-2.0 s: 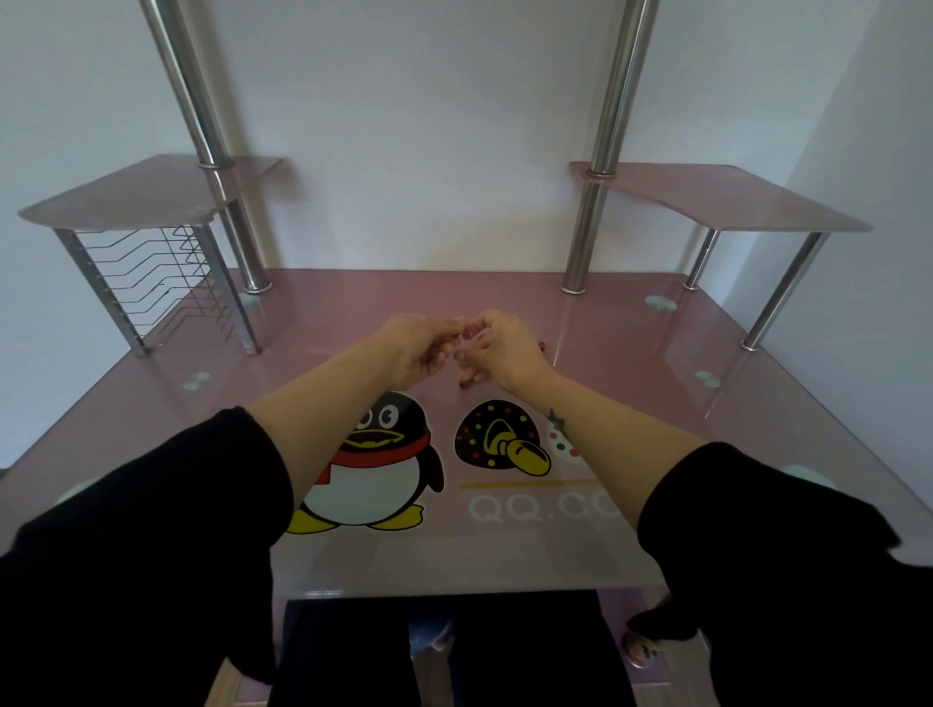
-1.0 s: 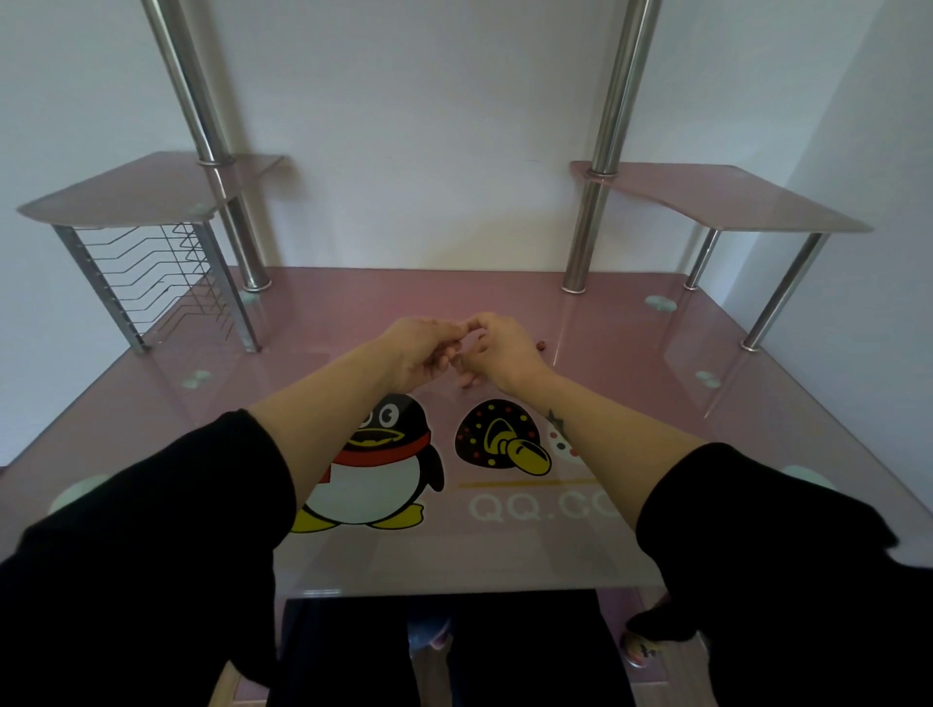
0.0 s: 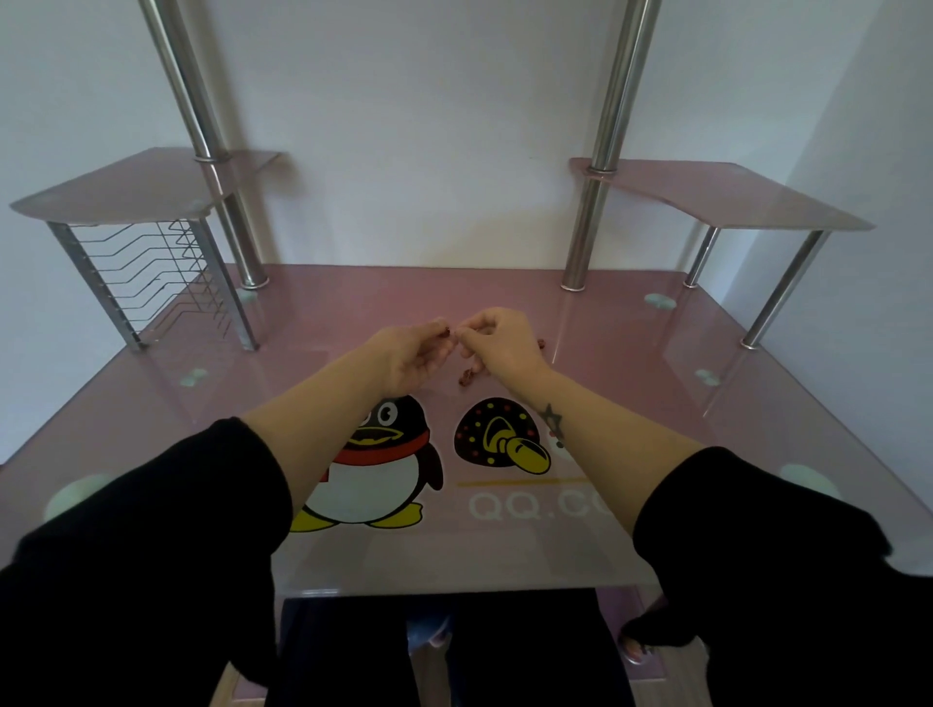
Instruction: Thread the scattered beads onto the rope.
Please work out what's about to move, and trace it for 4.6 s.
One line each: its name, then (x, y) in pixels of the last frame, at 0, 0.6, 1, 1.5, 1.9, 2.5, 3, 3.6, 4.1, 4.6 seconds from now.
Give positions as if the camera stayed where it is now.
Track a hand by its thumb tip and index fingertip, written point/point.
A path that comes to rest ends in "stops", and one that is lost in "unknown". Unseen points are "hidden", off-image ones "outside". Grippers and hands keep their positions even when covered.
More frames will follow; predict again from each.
right hand: (458, 330)/(460, 336) (463, 330)/(465, 335) (465, 331)/(467, 338) (464, 333)/(466, 341) (464, 332)/(467, 338) (465, 331)/(471, 337) (460, 332)/(462, 340) (459, 339)/(457, 314) (452, 339)/(453, 335) (454, 337)/(446, 323)

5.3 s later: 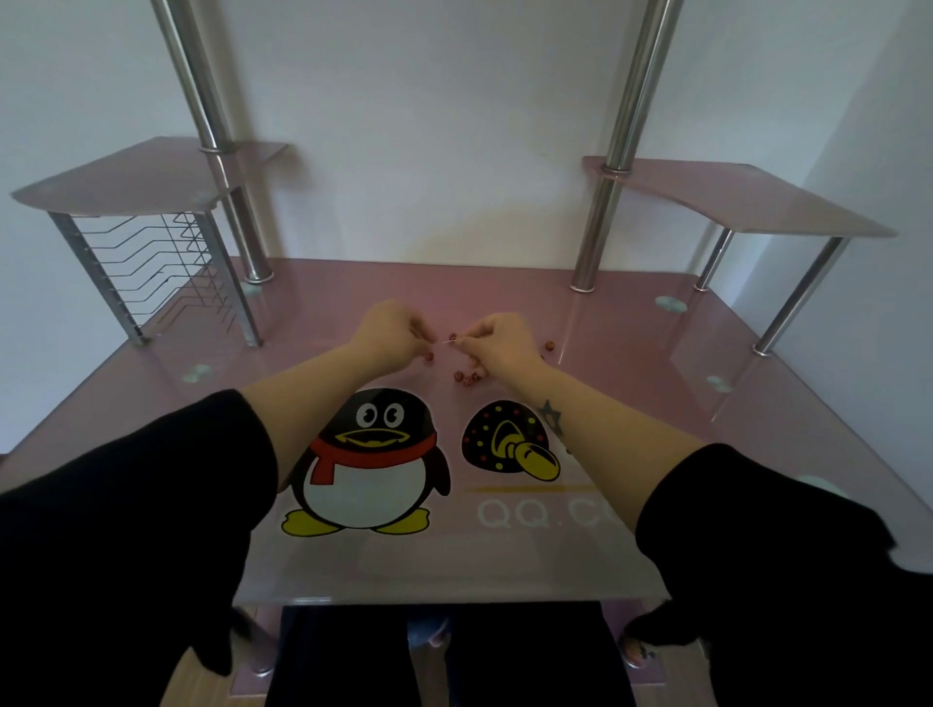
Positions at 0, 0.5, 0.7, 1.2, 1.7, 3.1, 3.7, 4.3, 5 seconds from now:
red-brown bead: (429, 357) (432, 352) (439, 353) (441, 334) (445, 333) (449, 333) (451, 336) stops
left hand: (429, 343)/(432, 340) (432, 348)/(435, 346) (437, 351)/(438, 350) (440, 329)/(448, 332) (446, 332)/(449, 333) (449, 333)/(452, 335) (450, 335)/(454, 337) (454, 336)/(456, 341) (438, 317)/(440, 322)

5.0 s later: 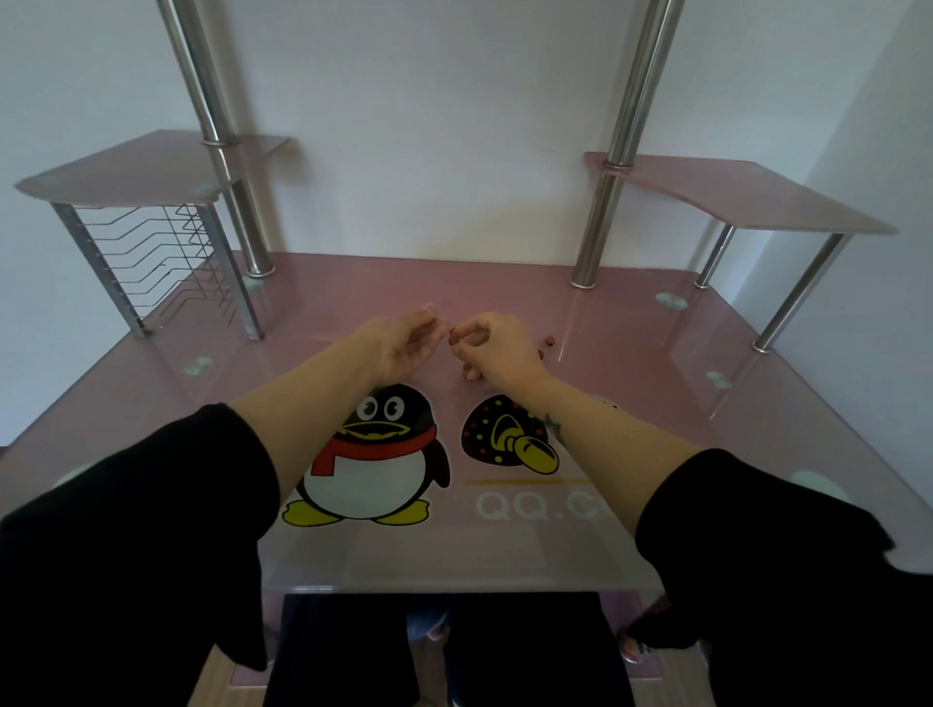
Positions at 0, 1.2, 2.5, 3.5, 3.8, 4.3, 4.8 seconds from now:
red-brown bead: hidden (422, 338) (442, 332) stops
left hand: (438, 311)/(440, 316) (422, 331)/(421, 326) (440, 328)/(447, 333) (448, 330)/(451, 331) stops
right hand: (453, 344)/(454, 337) (443, 327)/(443, 336) (461, 330)/(462, 336) stops

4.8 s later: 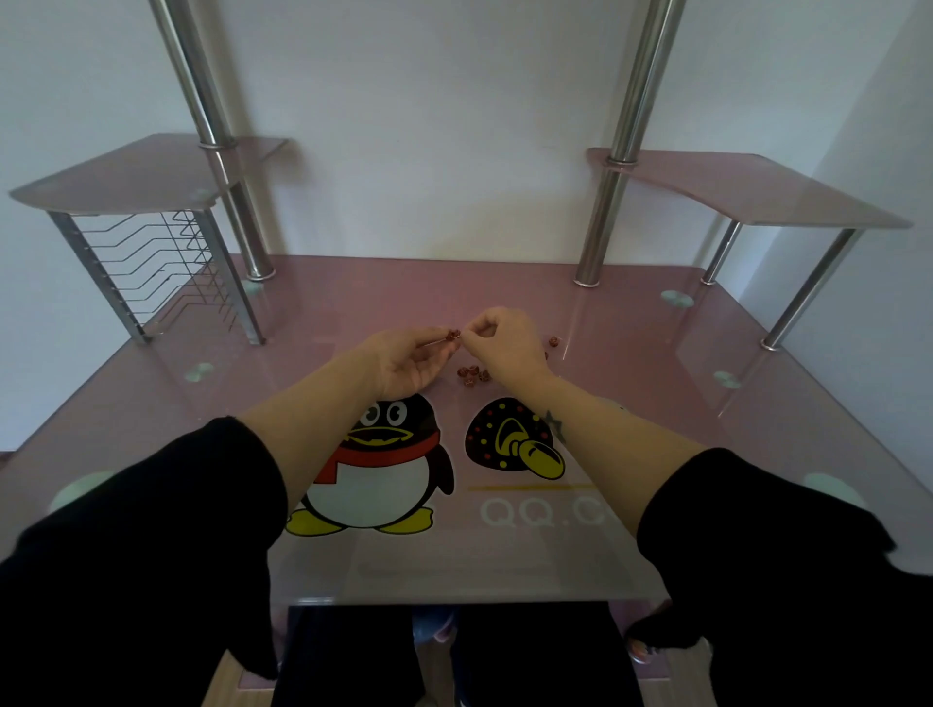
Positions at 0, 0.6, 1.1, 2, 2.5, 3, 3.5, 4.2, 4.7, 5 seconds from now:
thin rope strung with red-brown beads: (474, 375) (473, 375) (472, 375) (471, 375) (472, 375) (472, 374) (481, 369) (484, 372) (491, 377) (491, 383)
left hand: (451, 335)/(455, 338) (450, 337)/(455, 339) (447, 337)/(453, 339) (453, 337)/(457, 339) (457, 334)/(458, 339) (450, 322)/(452, 325) (471, 297)/(475, 300) (472, 333)/(476, 328) (487, 354)/(500, 351) (495, 359)/(485, 366)
right hand: (463, 332)/(461, 339) (463, 334)/(463, 341) (460, 337)/(461, 343) (458, 337)/(457, 333) (459, 338)/(454, 332) (467, 339)/(464, 334) (491, 321)/(476, 315) (502, 316)/(506, 328) (529, 328)/(526, 343) (529, 330)/(528, 347)

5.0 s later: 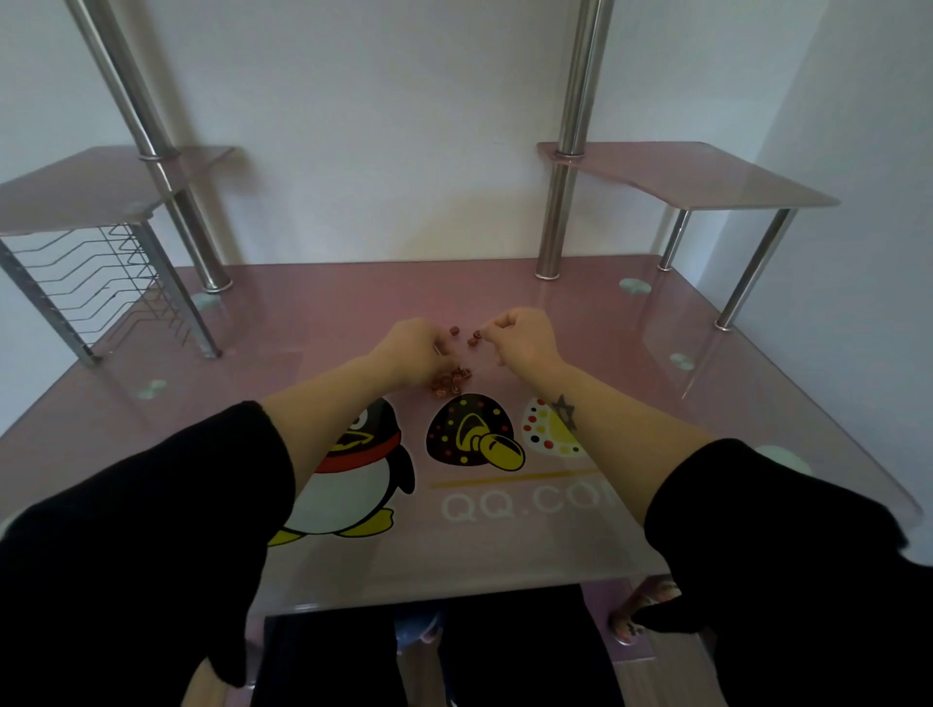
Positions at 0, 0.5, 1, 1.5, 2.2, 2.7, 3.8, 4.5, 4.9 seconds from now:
red-brown bead: (472, 343) (472, 343) (472, 336) (454, 332) (426, 336) (417, 332) (421, 331) stops
left hand: (455, 356)/(445, 364) (449, 340)/(443, 348) (478, 334)/(477, 335) (455, 318)/(452, 323) (423, 341)/(433, 334) (413, 330)/(423, 331) (420, 327)/(427, 333) stops
right hand: (487, 326)/(487, 343) (501, 330)/(508, 341) (498, 339)/(503, 354) (486, 329)/(487, 339) (443, 332)/(442, 336) (442, 328)/(444, 335) (440, 335)/(444, 341) (434, 331)/(433, 338) (430, 333)/(429, 334)

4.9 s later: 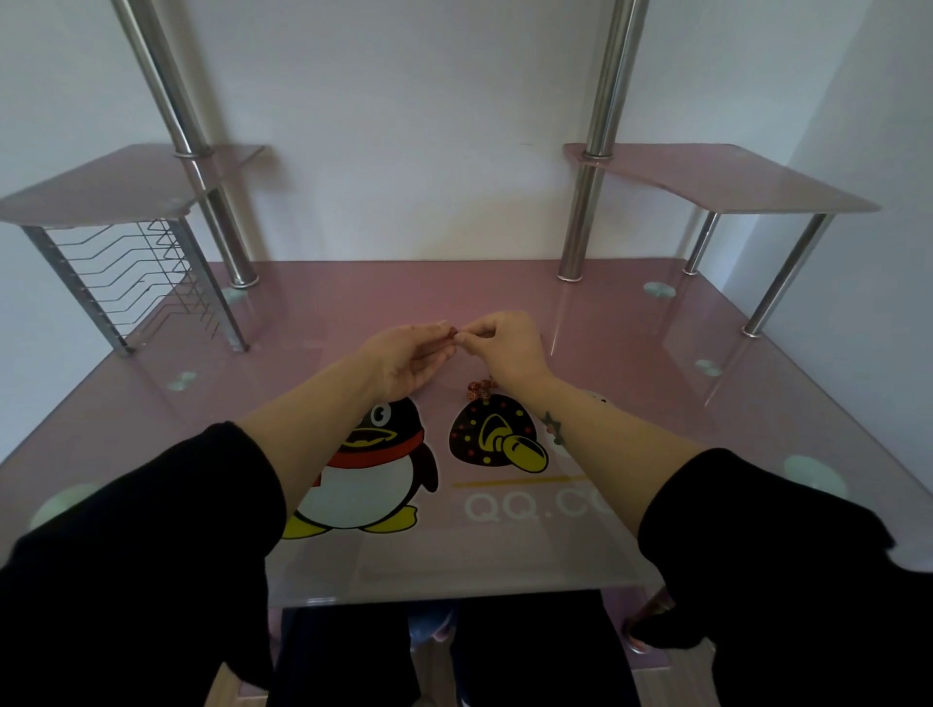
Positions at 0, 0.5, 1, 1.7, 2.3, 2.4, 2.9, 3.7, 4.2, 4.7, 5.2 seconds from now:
red-brown bead: hidden hidden hidden (440, 333) (441, 331) (440, 331) (447, 337) (457, 340) (460, 341) stops
left hand: (450, 328)/(454, 331) (444, 318)/(446, 317) (450, 296)/(454, 301) (427, 322)/(430, 322) (441, 332)/(444, 329) (438, 332)/(441, 329) (449, 339)/(451, 335) (451, 347)/(461, 338) (453, 347)/(462, 338) stops
right hand: (454, 333)/(453, 334) (462, 342)/(462, 326) (484, 332)/(470, 305) (457, 319)/(458, 324) (464, 323)/(466, 329) (464, 324)/(464, 329) (466, 327)/(466, 332) (472, 331)/(472, 335) (468, 334)/(468, 341) (466, 342)/(464, 334) (469, 343)/(465, 336)

